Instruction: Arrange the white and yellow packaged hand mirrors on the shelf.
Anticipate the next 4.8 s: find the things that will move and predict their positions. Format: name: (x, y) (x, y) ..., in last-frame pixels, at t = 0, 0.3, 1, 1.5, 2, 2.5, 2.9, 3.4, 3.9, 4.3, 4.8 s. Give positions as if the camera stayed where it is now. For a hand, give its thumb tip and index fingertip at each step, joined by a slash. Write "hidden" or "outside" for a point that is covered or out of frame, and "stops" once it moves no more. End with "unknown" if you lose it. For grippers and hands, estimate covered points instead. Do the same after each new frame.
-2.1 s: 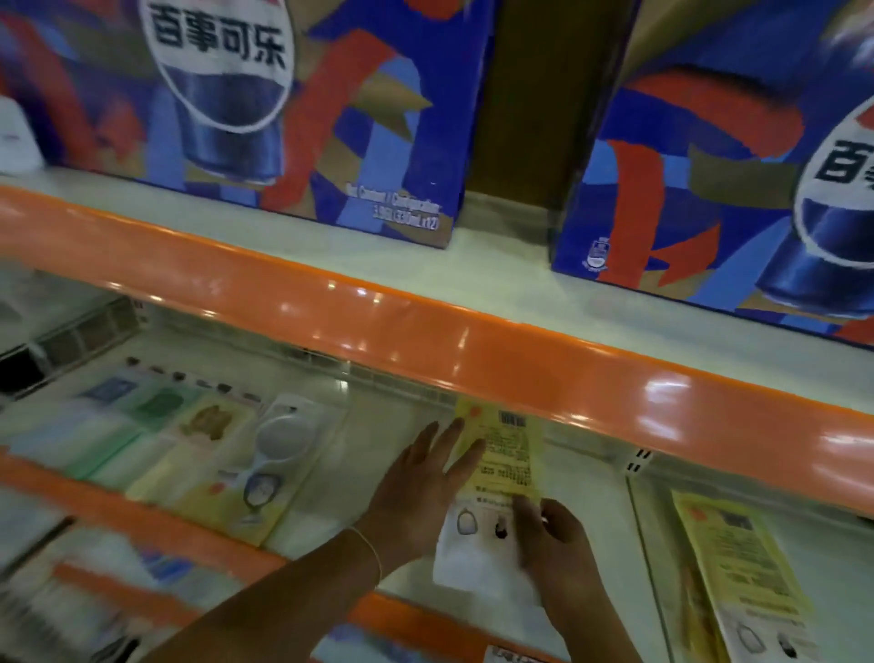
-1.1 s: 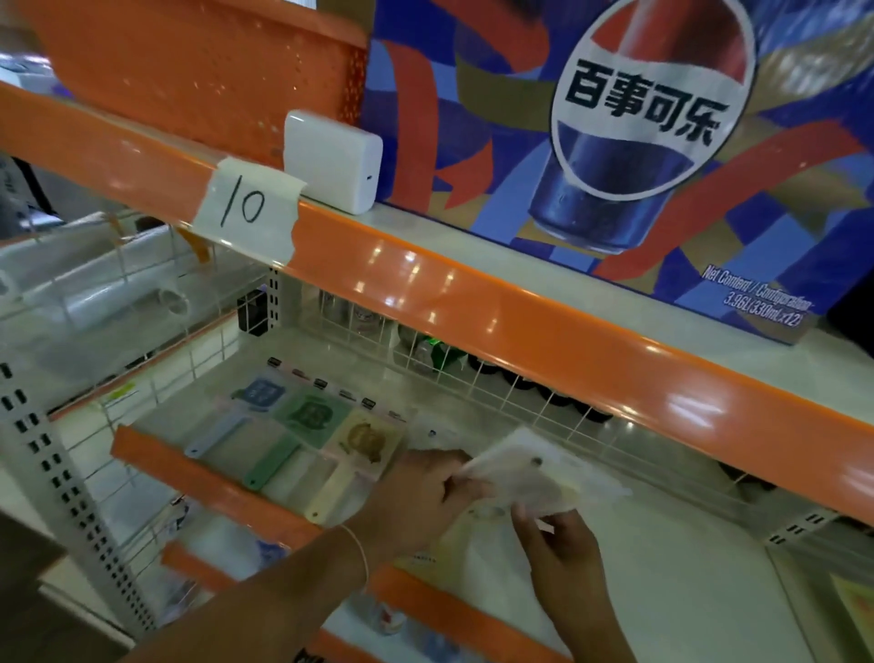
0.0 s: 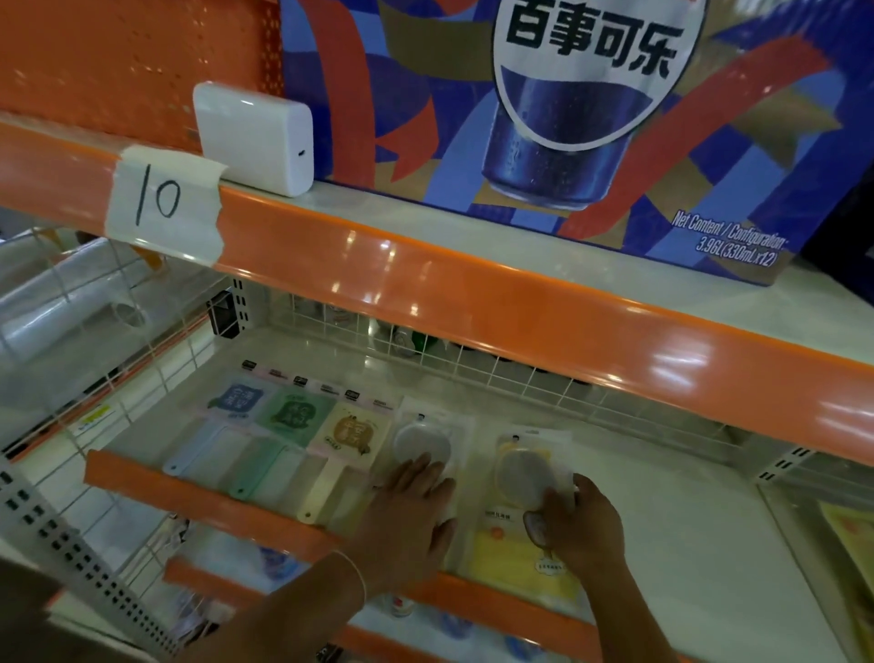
yellow packaged hand mirror: (526, 517) (515, 510) (502, 511) stops
yellow packaged hand mirror: (856, 554) (856, 554) (856, 554) (856, 554) (856, 554) (856, 554) (856, 554) outside outside outside (687, 538)
left hand: (449, 523)/(445, 498) (439, 525)/(438, 501) (452, 522)/(446, 477) (453, 524)/(445, 479) (456, 522)/(449, 474) (456, 522)/(445, 486) (552, 503)/(528, 491) (832, 569)/(795, 519) outside/(845, 564) (856, 600)/(828, 545) (622, 513)/(706, 467)
right hand: (546, 492)/(565, 480) (506, 504)/(514, 469) (488, 510)/(499, 492) (496, 512)/(506, 494) (496, 508)/(504, 488) (498, 510)/(506, 488) (644, 509)/(645, 502) outside outside outside (735, 517)/(725, 550)

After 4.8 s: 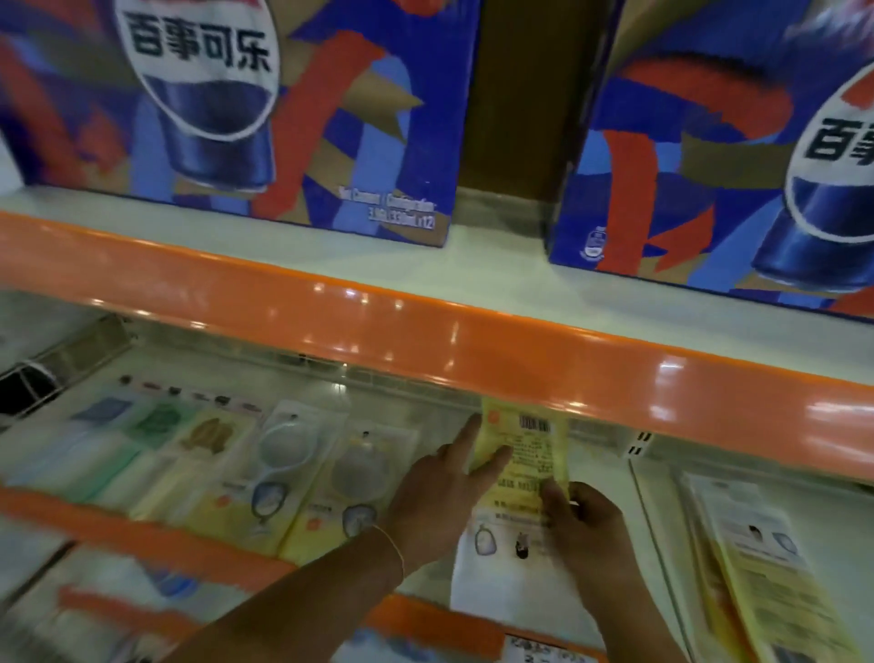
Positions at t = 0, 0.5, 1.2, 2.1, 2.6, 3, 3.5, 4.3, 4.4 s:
yellow packaged hand mirror: (516, 509) (355, 473) (294, 492) (356, 500) (345, 498) (337, 493) (339, 492) (347, 496) (345, 497)
left hand: (441, 486)/(514, 434) (325, 455)/(346, 431) (306, 448)/(303, 468) (289, 523)/(304, 480) (285, 523)/(308, 475) (298, 530)/(302, 505) (296, 525)/(304, 495) (293, 525)/(303, 484) (289, 524)/(304, 471)
right hand: (545, 481)/(538, 514) (423, 471)/(419, 445) (359, 464)/(360, 459) (378, 491)/(415, 472) (351, 489)/(393, 477) (324, 496)/(384, 466) (316, 496)/(380, 469) (369, 497)/(375, 491) (368, 496)/(372, 492)

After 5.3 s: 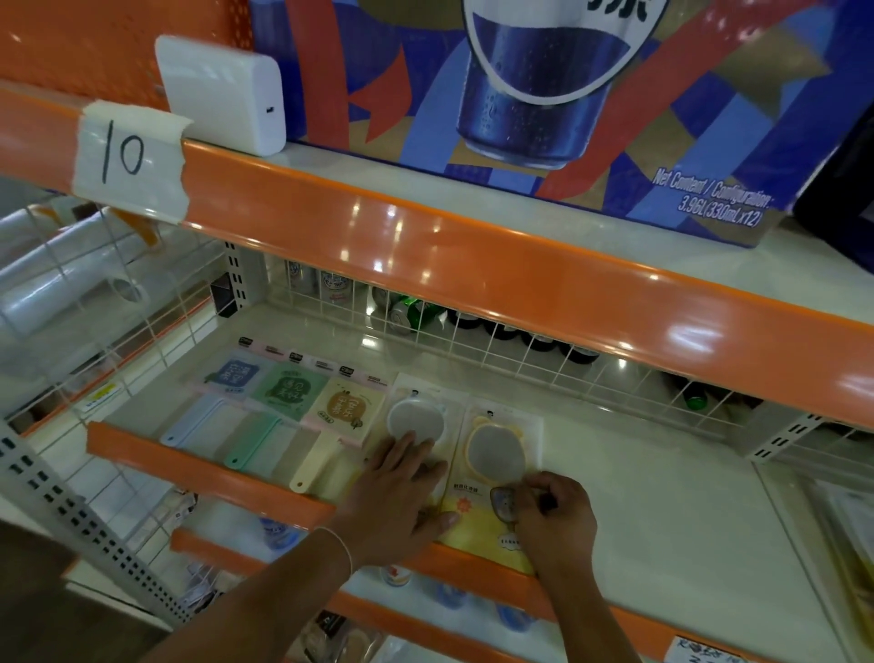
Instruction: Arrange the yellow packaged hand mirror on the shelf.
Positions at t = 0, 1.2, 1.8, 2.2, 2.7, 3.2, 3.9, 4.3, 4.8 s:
pale pink packaged hand mirror: (849, 544) outside outside outside (716, 565) (555, 502) (528, 489) (498, 498) (602, 515)
left hand: (457, 509)/(444, 461) outside/(860, 551) outside/(851, 552) outside/(853, 544) (624, 477)/(640, 487) (512, 426)/(536, 442) (471, 427)/(478, 427) (476, 457)/(476, 479) (479, 502)/(468, 477)
right hand: (517, 491)/(520, 485) outside outside outside (729, 541)/(736, 511) (562, 478)/(560, 440) (564, 443)/(535, 462) (509, 485)/(513, 467) (613, 513)/(611, 495)

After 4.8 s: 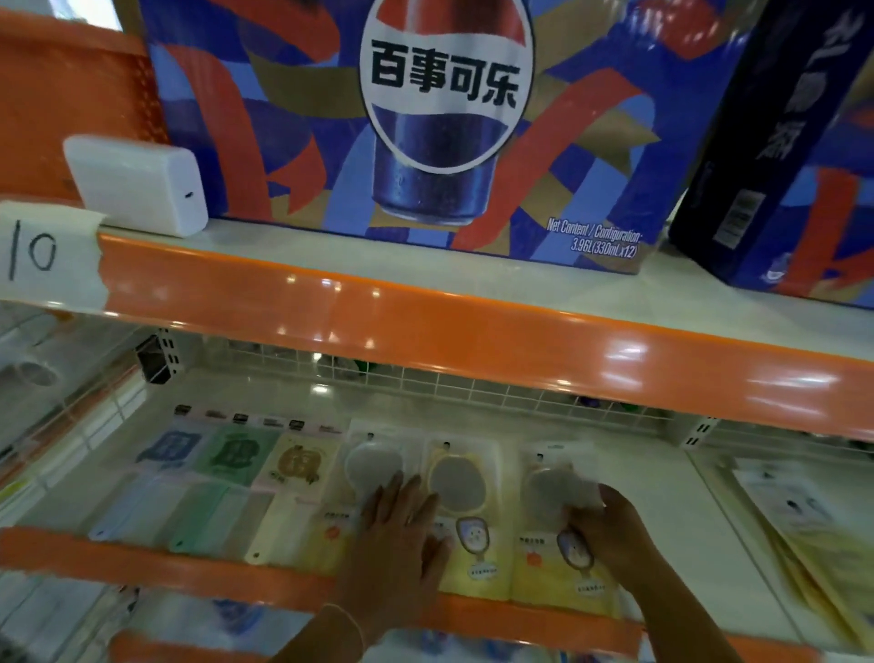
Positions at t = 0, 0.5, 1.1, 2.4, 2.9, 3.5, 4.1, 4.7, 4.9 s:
pale pink packaged hand mirror: (563, 526) (539, 523) (536, 521) (542, 527) (536, 519) stops
pale pink packaged hand mirror: (813, 540) (813, 540) (813, 540) (813, 540) (813, 540) (837, 560) (835, 547) (686, 534) (638, 527)
left hand: (446, 536)/(433, 513) (458, 550)/(438, 500) (464, 553)/(439, 495) (497, 507)/(465, 479) (733, 517)/(699, 488) (812, 553)/(783, 547) (779, 544)/(769, 552) (645, 512)/(657, 520) (606, 508)/(614, 500)
right hand: (573, 522)/(568, 505) (537, 527)/(538, 493) (532, 535)/(543, 506) (574, 510)/(571, 501) (780, 542)/(810, 525) (817, 559)/(854, 549) (847, 549)/(835, 543) (698, 530)/(684, 513) (653, 501)/(637, 494)

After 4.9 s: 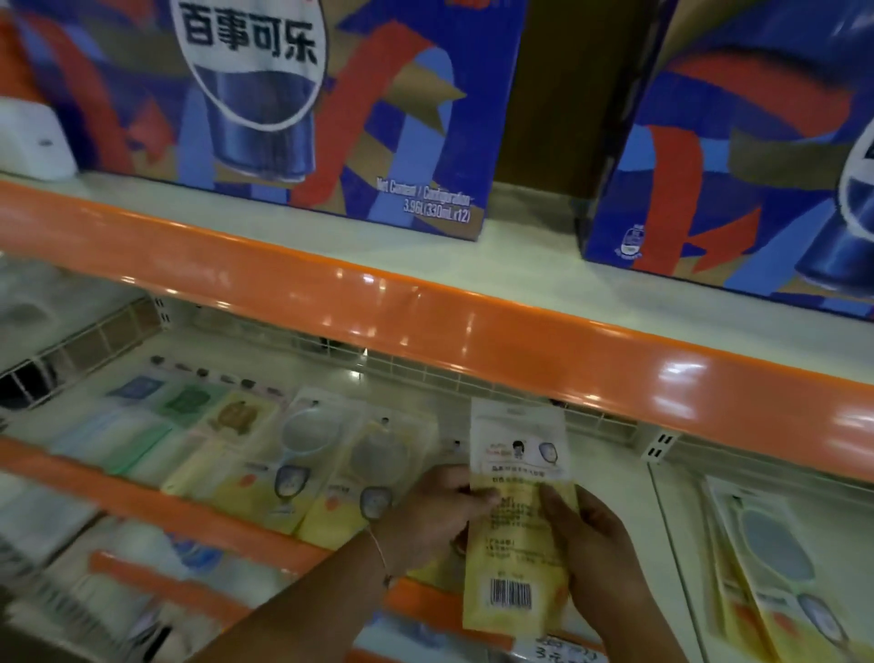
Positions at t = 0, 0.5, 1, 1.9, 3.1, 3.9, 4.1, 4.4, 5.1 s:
pale pink packaged hand mirror: (519, 517) (410, 510) (351, 503) (385, 524) (458, 512) stops
left hand: (496, 494)/(507, 488) (377, 431)/(391, 449) (341, 444)/(351, 442) (358, 450)/(336, 484) (398, 527)/(394, 494) (404, 528)/(397, 490) (404, 529)/(397, 488) (403, 530)/(396, 490) (473, 498)/(463, 475)
right hand: (544, 494)/(532, 486) (421, 486)/(411, 480) (369, 438)/(322, 457) (382, 487)/(395, 475) (461, 496)/(502, 491) (447, 505)/(483, 494) (440, 509)/(481, 482) (435, 518)/(461, 483) (526, 512)/(541, 499)

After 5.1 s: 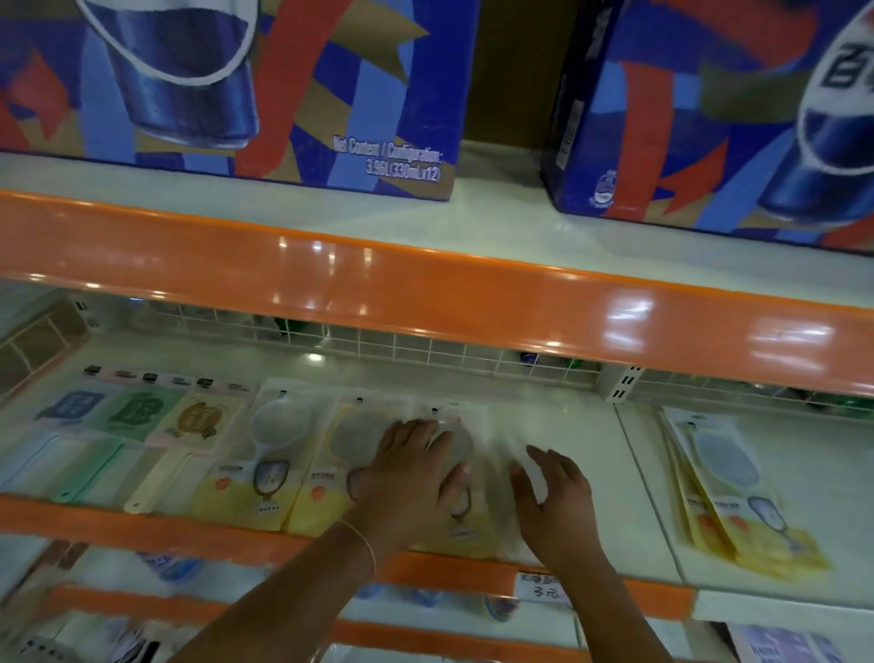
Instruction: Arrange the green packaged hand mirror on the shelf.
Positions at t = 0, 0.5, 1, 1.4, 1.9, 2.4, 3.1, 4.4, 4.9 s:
green packaged hand mirror: (744, 489) (746, 492) (742, 488) (745, 482) (618, 488) (480, 492) (544, 504) (530, 487) (523, 485)
left hand: (462, 463)/(448, 442) (662, 477)/(643, 457) (713, 501)/(687, 481) (695, 502)/(678, 495) (574, 434)/(585, 446) (439, 423)/(446, 453) (447, 487)/(447, 478) (475, 508)/(461, 476) (474, 513)/(458, 483)
right hand: (513, 468)/(523, 453) (711, 498)/(749, 485) (725, 506)/(779, 483) (782, 494)/(783, 494) (638, 498)/(641, 502) (498, 462)/(492, 465) (562, 488)/(565, 475) (524, 499)/(536, 477) (525, 496)/(523, 463)

